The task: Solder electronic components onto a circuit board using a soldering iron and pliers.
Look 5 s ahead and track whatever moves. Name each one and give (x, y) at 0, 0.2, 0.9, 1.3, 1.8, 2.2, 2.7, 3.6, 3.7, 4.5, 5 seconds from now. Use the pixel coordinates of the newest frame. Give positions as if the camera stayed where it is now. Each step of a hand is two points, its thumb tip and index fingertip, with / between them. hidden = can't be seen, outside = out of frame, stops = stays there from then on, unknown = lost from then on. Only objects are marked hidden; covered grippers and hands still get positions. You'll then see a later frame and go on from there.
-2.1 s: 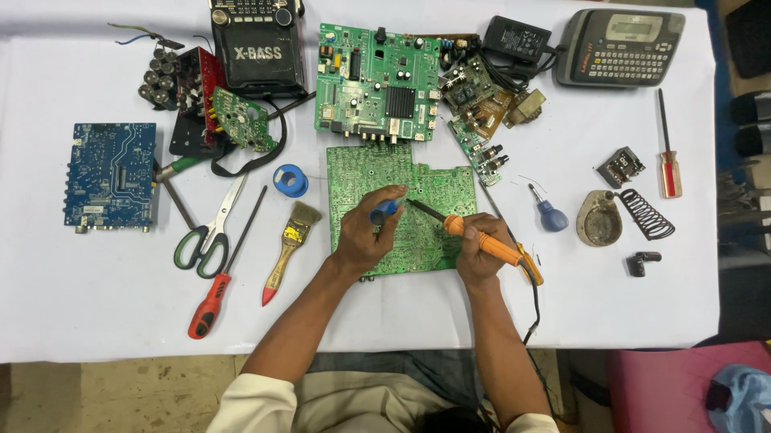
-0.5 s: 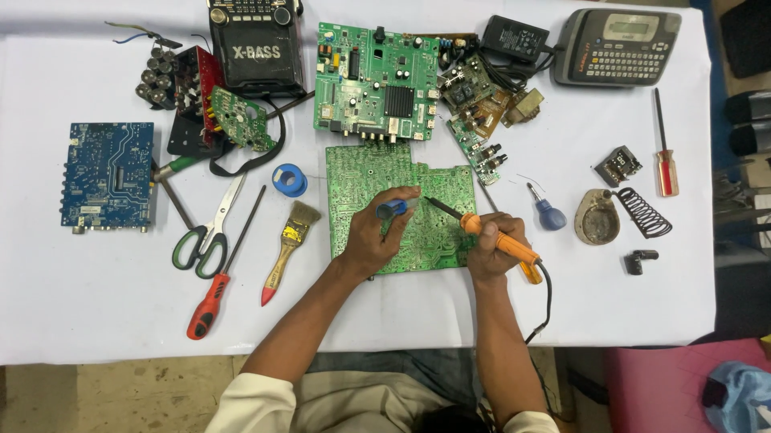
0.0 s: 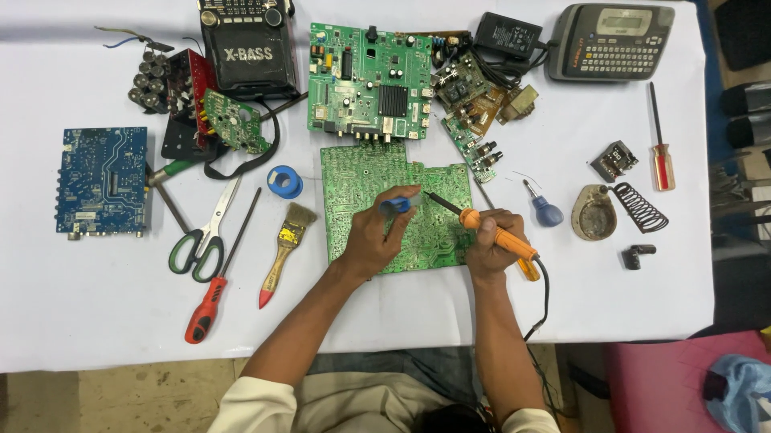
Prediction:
orange soldering iron: (479, 224) (482, 225) (484, 225) (485, 224) (464, 227) (458, 227) (458, 225) stops
blue desoldering pump: (399, 206) (398, 207) (403, 208) (408, 214) (394, 196) stops
left hand: (413, 210)/(412, 190) (412, 205)/(415, 187) (419, 209)/(420, 193) (424, 214)/(424, 197) (405, 202)/(405, 183) (400, 203)/(403, 186) (398, 202)/(400, 184) (395, 198)/(397, 180) (393, 198)/(394, 181) (397, 199)/(394, 180) (399, 198)/(399, 178)
right hand: (491, 216)/(488, 226) (494, 217)/(491, 227) (496, 215)/(493, 225) (499, 217)/(495, 227) (472, 219)/(472, 229) (464, 222)/(465, 230) (464, 221)/(463, 229) (460, 214)/(461, 223) stops

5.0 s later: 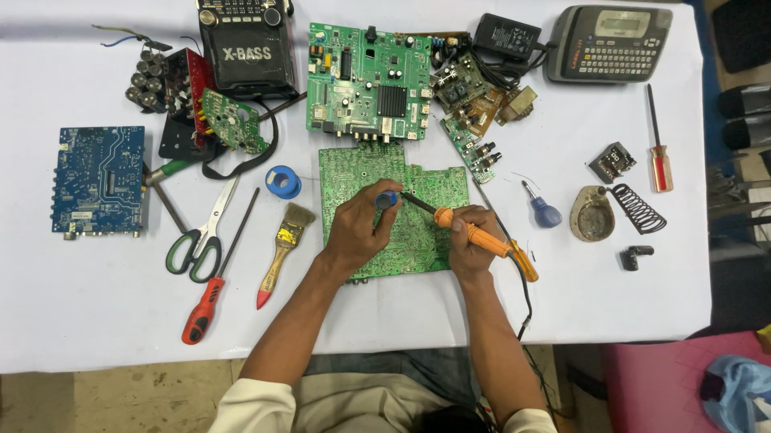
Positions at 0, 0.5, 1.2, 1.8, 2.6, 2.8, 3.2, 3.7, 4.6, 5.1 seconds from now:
orange soldering iron: (454, 224) (452, 224) (455, 225) (455, 225) (446, 229) (445, 228) (475, 222) (462, 226) (455, 226) (478, 229)
blue desoldering pump: (388, 200) (378, 192) (382, 199) (371, 191) (371, 197) (362, 197) (385, 202) (424, 219) (428, 221) (400, 205)
left hand: (397, 201)/(398, 182) (389, 196)/(389, 180) (392, 202)/(393, 186) (387, 198)/(386, 181) (382, 202)/(385, 187) (375, 199)/(382, 188) (391, 212)/(396, 196) (431, 227)/(429, 210) (431, 230)/(428, 216) (401, 224)/(407, 208)
right hand: (456, 216)/(459, 224) (454, 219)/(458, 226) (459, 219)/(460, 225) (458, 219)/(460, 226) (449, 222)/(451, 229) (447, 223)/(450, 229) (489, 271)/(501, 237) (428, 274)/(455, 236) (430, 246)/(446, 234) (462, 270)/(483, 239)

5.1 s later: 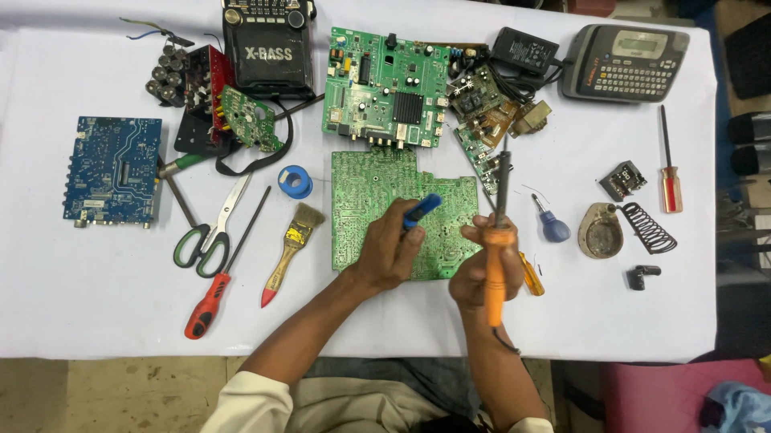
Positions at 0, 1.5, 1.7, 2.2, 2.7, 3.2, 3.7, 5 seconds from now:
orange soldering iron: (498, 239) (472, 225) (471, 225) (474, 225) (471, 226) stops
blue desoldering pump: (418, 212) (381, 191) (384, 194) (391, 205) (396, 207) stops
left hand: (419, 230)/(424, 215) (397, 197)/(398, 183) (399, 199)/(400, 186) (407, 206)/(405, 189) (411, 207)/(409, 192) stops
right hand: (479, 279)/(502, 250) (478, 224)/(467, 214) (476, 223)/(467, 214) (479, 224)/(470, 217) (479, 220)/(469, 215) (478, 223)/(468, 218) stops

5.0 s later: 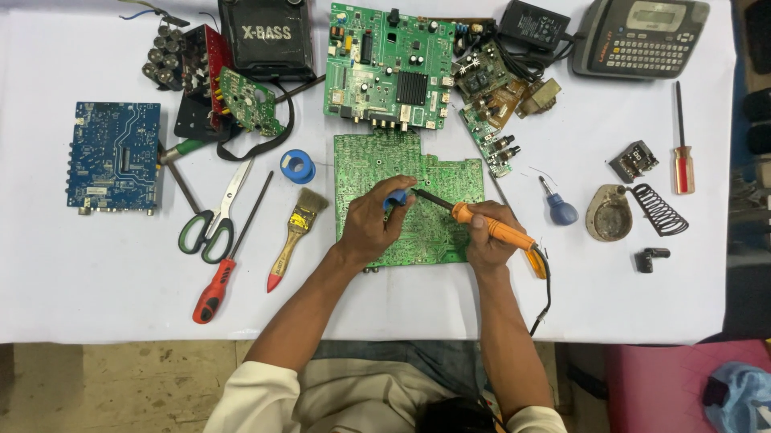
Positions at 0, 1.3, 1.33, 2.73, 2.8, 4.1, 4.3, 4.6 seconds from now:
blue desoldering pump: (396, 198) (390, 193) (393, 197) (401, 196) (399, 194) (397, 193) (393, 189) (380, 201)
left hand: (414, 197)/(409, 181) (406, 197)/(402, 180) (407, 197)/(404, 180) (413, 198)/(412, 181) (411, 197)/(412, 180) (412, 198)/(411, 177) (409, 196)/(410, 175) (401, 209)/(400, 189)

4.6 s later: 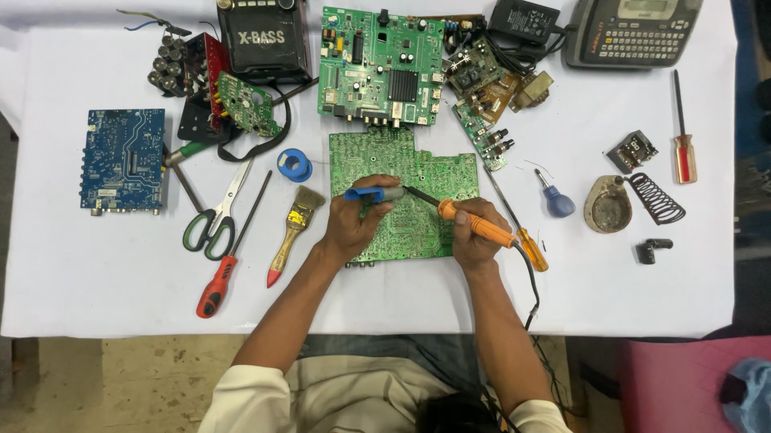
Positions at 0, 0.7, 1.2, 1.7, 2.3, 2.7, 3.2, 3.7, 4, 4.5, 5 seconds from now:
orange soldering iron: (457, 214) (458, 217) (459, 214) (458, 212) (460, 212) (458, 210) (461, 210) (460, 210) (461, 211) (491, 202) (485, 193)
blue desoldering pump: (372, 194) (385, 189) (376, 182) (381, 188) (383, 193) (385, 193) (390, 193) (391, 194) (393, 193) (411, 192) (425, 197)
left hand: (393, 200)/(392, 181) (402, 193)/(403, 178) (392, 184)/(397, 173) (398, 188)/(399, 174) (403, 192)/(401, 177) (405, 192)/(404, 177) (410, 195)/(406, 174) (412, 196)/(408, 175) (411, 194)/(409, 175) (426, 205)/(420, 185) (435, 212)/(431, 195)
right hand: (462, 209)/(457, 208) (465, 214)/(458, 211) (466, 210)/(459, 209) (463, 207)/(457, 207) (467, 209)/(461, 207) (463, 206)/(458, 205) (466, 206)/(463, 205) (467, 206)/(462, 204) (465, 207)/(462, 206) (467, 242)/(475, 224) (453, 233)/(465, 210)

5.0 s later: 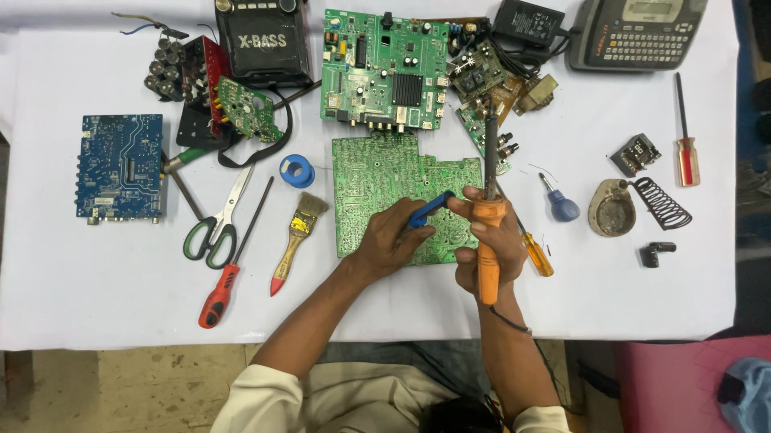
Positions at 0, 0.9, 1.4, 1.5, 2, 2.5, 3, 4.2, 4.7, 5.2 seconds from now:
orange soldering iron: (489, 214) (472, 217) (469, 203) (473, 204) (474, 207) (475, 210) (473, 211) (473, 220) stops
blue desoldering pump: (426, 212) (410, 210) (388, 186) (400, 184) (393, 196) (380, 191) (385, 199) (387, 196) (393, 203) (394, 204)
left hand: (437, 227)/(433, 210) (413, 230)/(414, 223) (397, 204)/(398, 179) (408, 188)/(405, 161) (406, 194)/(409, 176) (395, 194)/(397, 181) (401, 198)/(400, 178) (400, 196)/(398, 176) (407, 205)/(405, 185) (407, 205)/(407, 187)
right hand: (457, 256)/(468, 231) (449, 263)/(462, 225) (486, 223)/(467, 191) (491, 219)/(471, 192) (489, 218)/(469, 196) (492, 219)/(470, 200) (483, 214)/(466, 202) (486, 221)/(466, 211) stops

